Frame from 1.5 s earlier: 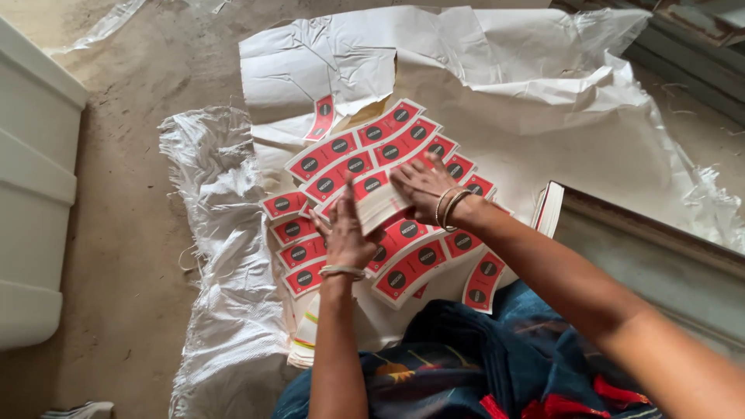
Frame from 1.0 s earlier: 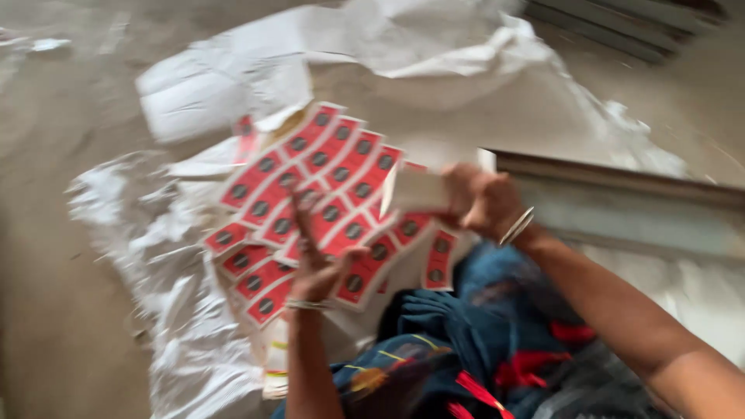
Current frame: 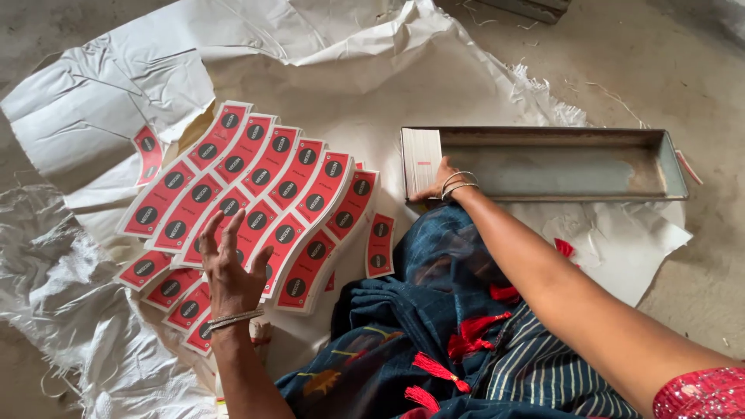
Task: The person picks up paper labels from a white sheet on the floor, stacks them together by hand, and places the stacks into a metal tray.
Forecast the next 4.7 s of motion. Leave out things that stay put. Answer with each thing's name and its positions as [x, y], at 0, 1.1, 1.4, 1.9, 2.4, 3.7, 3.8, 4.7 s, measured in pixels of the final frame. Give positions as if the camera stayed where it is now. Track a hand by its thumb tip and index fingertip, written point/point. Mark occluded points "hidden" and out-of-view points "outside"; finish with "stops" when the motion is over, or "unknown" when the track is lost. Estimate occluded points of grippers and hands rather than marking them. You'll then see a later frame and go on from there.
stack of red paper labels: [307, 218] [307, 218] [307, 218] [307, 218] [327, 199] [379, 284] [359, 268] [283, 326]
left hand: [270, 253]/[241, 212] [293, 252]/[277, 219] [299, 251]/[290, 215] [307, 243]/[322, 200] [297, 238]/[320, 197] [392, 297]/[386, 267] [361, 276]/[356, 248] [294, 232]/[325, 223]
right hand: [414, 200]/[446, 159] [393, 157]/[394, 146] [356, 188]/[363, 171] [361, 202]/[359, 179] [353, 222]/[361, 201] [388, 185]/[381, 166] [400, 169]/[389, 152] [368, 261]/[364, 264]

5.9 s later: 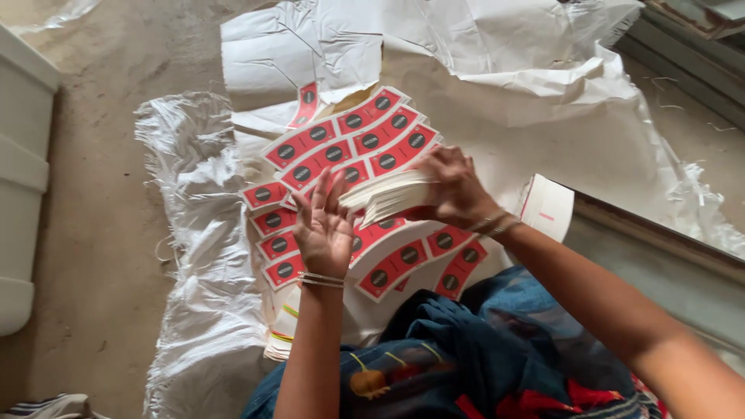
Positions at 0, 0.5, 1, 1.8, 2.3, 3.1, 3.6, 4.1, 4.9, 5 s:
stack of red paper labels: [390, 196] [372, 198] [362, 194] [387, 189] [359, 204] [354, 194] [371, 190] [370, 196] [377, 199] [378, 198]
left hand: [291, 197]/[328, 176] [325, 181]/[298, 161] [385, 211]/[327, 155] [388, 242]/[357, 172] [299, 187]/[281, 171] [369, 212]/[321, 151] [380, 215]/[322, 149] [384, 237]/[339, 162] [371, 226]/[352, 163] [380, 223]/[349, 161]
right hand: [411, 224]/[416, 174] [411, 218]/[391, 171] [371, 208]/[353, 161] [413, 192]/[419, 159] [400, 226]/[378, 164] [384, 196]/[363, 163] [391, 223]/[385, 177] [408, 208]/[388, 168] [402, 209]/[389, 168] [409, 214]/[404, 175]

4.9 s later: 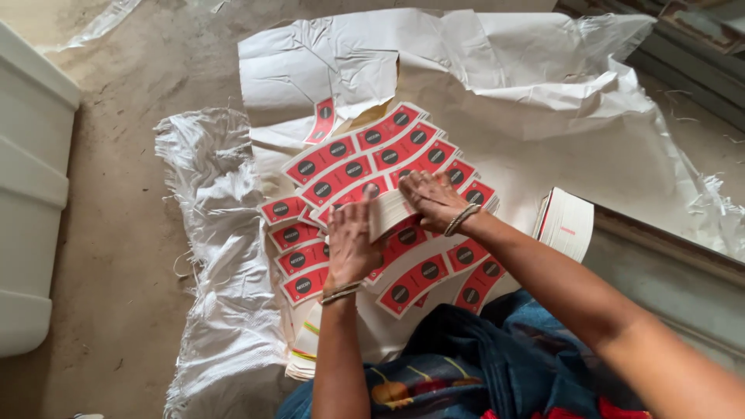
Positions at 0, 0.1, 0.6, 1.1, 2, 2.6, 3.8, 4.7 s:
stack of red paper labels: [389, 212] [391, 211] [659, 207] [597, 235] [594, 232] [603, 236] stops
thick pile of die-cut red label sheets: [375, 170] [375, 170] [375, 170] [375, 170] [375, 170] [375, 170] [375, 170] [382, 188]
left hand: [383, 239]/[365, 176] [393, 236]/[362, 174] [417, 230]/[390, 164] [413, 243]/[405, 183] [411, 245]/[406, 192] [409, 248]/[402, 198] [373, 221]/[347, 188] [326, 215]/[289, 215]
right hand: [414, 222]/[400, 180] [421, 226]/[415, 187] [640, 230]/[679, 231] [584, 240]/[598, 257] [551, 268]/[610, 234] [553, 272]/[613, 244] [583, 223]/[585, 219] [468, 202]/[480, 188]

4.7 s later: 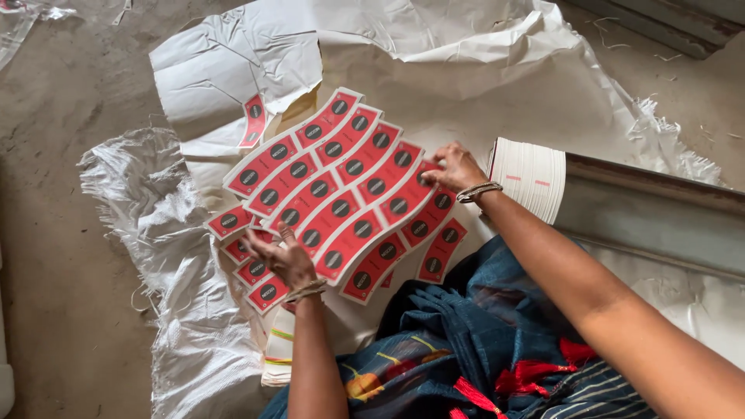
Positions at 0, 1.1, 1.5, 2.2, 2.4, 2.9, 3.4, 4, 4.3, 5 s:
stack of red paper labels: [411, 193] [414, 207] [464, 189] [439, 137] [443, 141] [443, 141] [443, 141] [440, 132] [430, 138] [449, 124]
thick pile of die-cut red label sheets: [332, 184] [316, 174] stops
left hand: [281, 223]/[244, 232] [378, 171]/[383, 150] [385, 172]/[375, 148] [398, 199]/[382, 146] [398, 195]/[375, 149] [393, 253]/[370, 188] [397, 243]/[380, 186] stops
right hand: [423, 178]/[433, 161] [415, 220]/[424, 210] [488, 190]/[486, 165] [451, 151]/[475, 133] [415, 195]/[422, 176] [414, 178]/[420, 176] [401, 221]/[407, 212] [455, 130]/[460, 126] [449, 137]/[464, 106] [459, 146]/[473, 119]

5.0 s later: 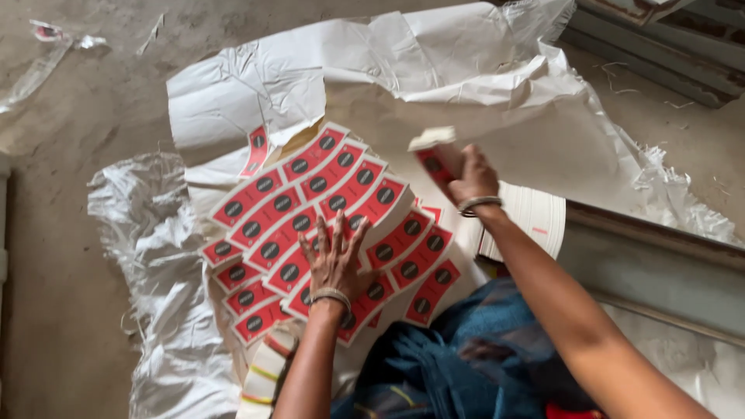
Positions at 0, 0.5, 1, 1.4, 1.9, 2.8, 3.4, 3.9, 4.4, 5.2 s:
stack of red paper labels: [440, 161] [318, 242] [288, 228] [265, 244] [280, 240] [249, 248] [286, 234] [289, 239] [465, 184] [563, 227]
left hand: [385, 276]/[365, 219] [323, 269]/[297, 240] [320, 273]/[262, 215] [298, 253]/[226, 217] [295, 263]/[209, 225] [300, 250]/[217, 222] [309, 267]/[262, 219] [311, 270]/[278, 227] [302, 255]/[265, 213] [313, 263]/[300, 226]
right hand: [450, 181]/[464, 156] [348, 230]/[364, 172] [324, 246]/[300, 196] [288, 227]/[257, 209] [334, 237]/[311, 201] [290, 232]/[257, 207] [333, 194]/[334, 185] [322, 228]/[311, 173] [487, 193]/[515, 173] [547, 255]/[576, 232]

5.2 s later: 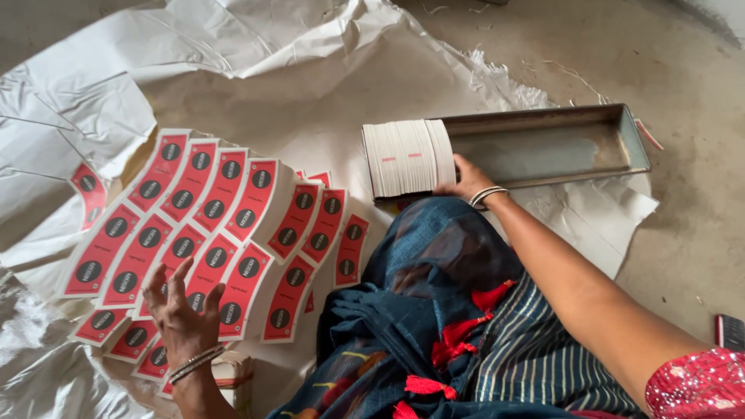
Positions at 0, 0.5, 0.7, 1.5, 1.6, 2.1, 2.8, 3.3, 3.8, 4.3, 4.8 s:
stack of red paper labels: [441, 154] [440, 157] [441, 159] [444, 156] [446, 153] [423, 162] stops
thick pile of die-cut red label sheets: [177, 227] [177, 227] [177, 227] [177, 227] [177, 227] [177, 227] [177, 240] [161, 243] stops
left hand: [223, 291]/[188, 261] [225, 292]/[192, 265] [226, 292]/[194, 266] [223, 294]/[189, 268] [226, 292]/[191, 267] [155, 285]/[103, 319] [182, 290]/[129, 309] [220, 231]/[208, 205] [224, 210]/[225, 186] [207, 211]/[196, 191] [203, 213]/[189, 188]
right hand: [442, 183]/[457, 154] [433, 196]/[454, 158] [430, 199]/[454, 155] [441, 139]/[457, 153] [440, 142]/[461, 147] [324, 140]/[323, 134] [257, 175]/[274, 159] [265, 204]/[269, 174] [248, 213]/[263, 206] [264, 203]/[262, 181] [293, 213]/[279, 199]

